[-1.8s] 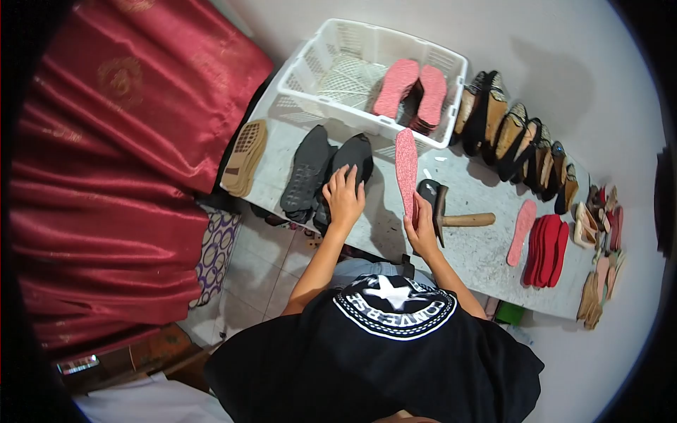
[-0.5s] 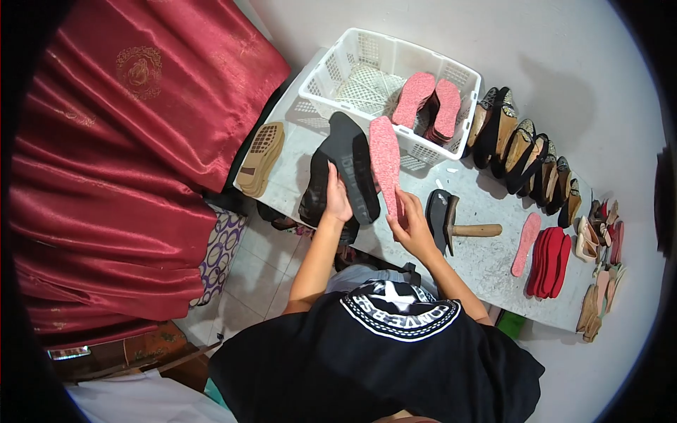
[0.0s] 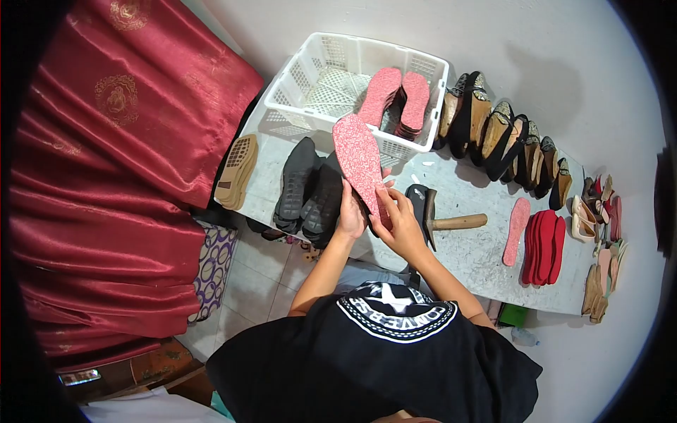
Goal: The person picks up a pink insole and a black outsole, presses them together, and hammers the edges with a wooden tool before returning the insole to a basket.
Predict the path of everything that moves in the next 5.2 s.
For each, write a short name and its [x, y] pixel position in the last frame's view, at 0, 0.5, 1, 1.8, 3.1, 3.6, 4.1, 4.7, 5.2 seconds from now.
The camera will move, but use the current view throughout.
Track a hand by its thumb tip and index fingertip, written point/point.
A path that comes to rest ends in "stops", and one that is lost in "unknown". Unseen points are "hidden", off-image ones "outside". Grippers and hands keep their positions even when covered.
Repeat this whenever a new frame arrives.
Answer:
pink patterned insole: [362, 167] [384, 179] [384, 192] [389, 187] [382, 191] [380, 187] [378, 190] [363, 170] [345, 157]
black rubber outsole: [359, 203] [366, 178] [382, 220] hidden hidden hidden hidden [394, 194] [392, 192]
left hand: [342, 177]/[373, 163] [382, 183]/[393, 170] [366, 185]/[388, 175] [365, 184]/[400, 173] [348, 166]/[380, 146] [368, 167]/[384, 147] [361, 171]/[379, 147] [364, 164]/[359, 149] [364, 164]/[386, 152]
right hand: [374, 219]/[381, 189] [401, 230]/[408, 203] [411, 251]/[420, 217] [422, 241]/[411, 227] [425, 244]/[408, 236] [424, 240]/[407, 233] [420, 245]/[414, 223] [423, 250]/[421, 227] [420, 252]/[411, 233]

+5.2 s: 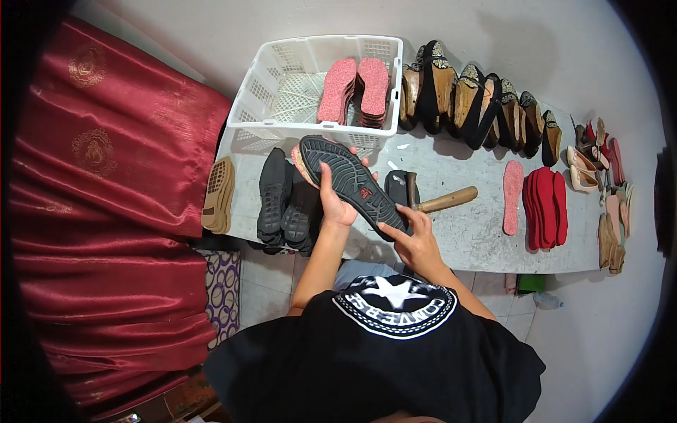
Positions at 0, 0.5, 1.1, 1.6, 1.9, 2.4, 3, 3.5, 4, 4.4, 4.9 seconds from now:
pink patterned insole: [298, 162] [305, 158] [302, 154] [303, 156] [302, 160] [310, 146] [326, 147] [312, 144] [305, 141] [306, 141] [326, 137]
black rubber outsole: [352, 186] [357, 188] [358, 188] [361, 185] [356, 188] [359, 180] [361, 191] [353, 183] [350, 178] [352, 176] [364, 177]
wooden-handled hammer: [434, 203] [434, 203] [434, 203] [434, 203] [434, 203] [434, 203] [436, 200] [445, 202] [438, 260] [426, 264] [425, 244]
left hand: [319, 164]/[342, 146] [308, 165]/[344, 141] [299, 169]/[362, 144] [301, 169]/[362, 146] [311, 167]/[357, 150] [339, 172]/[372, 152] [322, 179]/[374, 169] [313, 178]/[363, 161] [308, 170]/[358, 152] [312, 174]/[361, 154] [326, 174]/[377, 162]
right hand: [401, 243]/[384, 225] [387, 245]/[389, 211] [388, 246]/[392, 212] [395, 235]/[395, 201] [388, 244]/[388, 210] [380, 246]/[386, 207] [432, 211]/[424, 200] [431, 197]/[434, 199] [411, 263]/[428, 257] [397, 265]/[416, 262] [396, 243]/[414, 242]

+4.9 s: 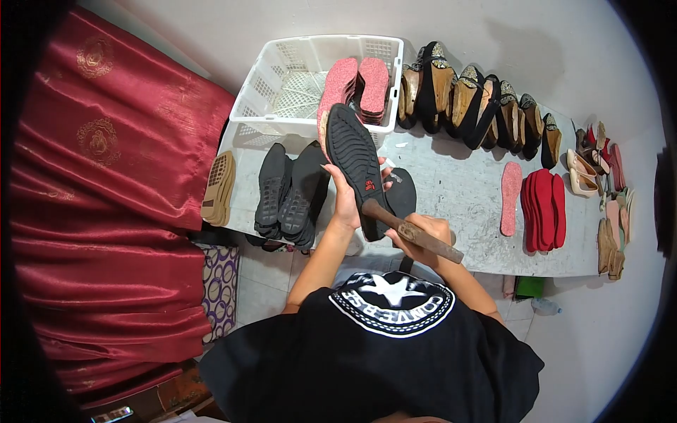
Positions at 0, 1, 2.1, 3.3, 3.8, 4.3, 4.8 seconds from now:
pink patterned insole: [323, 129] [363, 136] [357, 134] [318, 112] [303, 109] [320, 108] [341, 119]
black rubber outsole: [359, 169] [383, 189] [377, 185] [354, 162] [346, 152] [359, 153] [371, 163]
wooden-handled hammer: [416, 234] [415, 192] [438, 188] [435, 233] [428, 246] [425, 234] [421, 219]
left hand: [322, 165]/[373, 155] [350, 171]/[399, 177] [343, 166]/[396, 166] [314, 146]/[368, 133] [302, 141]/[357, 122] [314, 142]/[373, 125] [333, 150]/[389, 145]
right hand: [389, 233]/[406, 233] [389, 190]/[404, 189] [418, 179]/[426, 182] [409, 232]/[423, 232] [399, 247]/[417, 244] [400, 230]/[413, 231] [397, 214]/[411, 215]

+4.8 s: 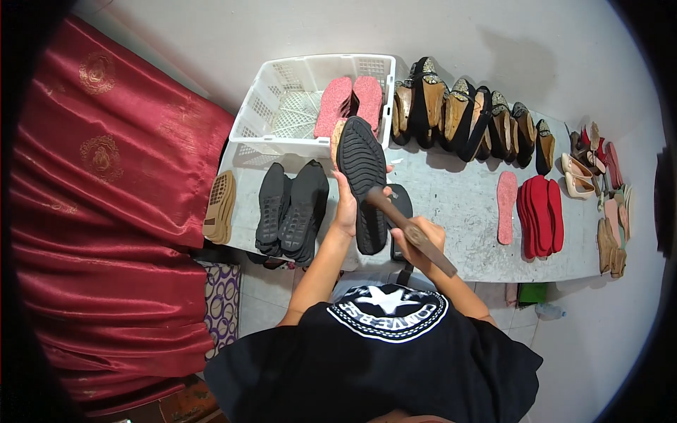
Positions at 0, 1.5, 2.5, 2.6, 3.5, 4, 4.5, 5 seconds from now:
pink patterned insole: [335, 140] [366, 152] [343, 167] [345, 165] [377, 187] [351, 153] [323, 92] [328, 94]
black rubber outsole: [365, 181] [380, 204] [360, 206] [361, 204] hidden hidden hidden hidden
wooden-handled hammer: [414, 233] [426, 190] [420, 219] [420, 219] stops
left hand: [328, 170]/[381, 163] [353, 185]/[397, 186] [342, 187]/[370, 190] [342, 186]/[369, 188] [370, 189]/[361, 173] [346, 161]/[335, 141] [316, 94]/[312, 80] [322, 93]/[320, 82]
right hand: [390, 229]/[404, 229] [404, 183]/[419, 186] [406, 224]/[403, 220] [405, 227]/[402, 220] [387, 220]/[388, 201] [360, 181]/[361, 167] [332, 131]/[336, 119] [330, 131]/[336, 122]

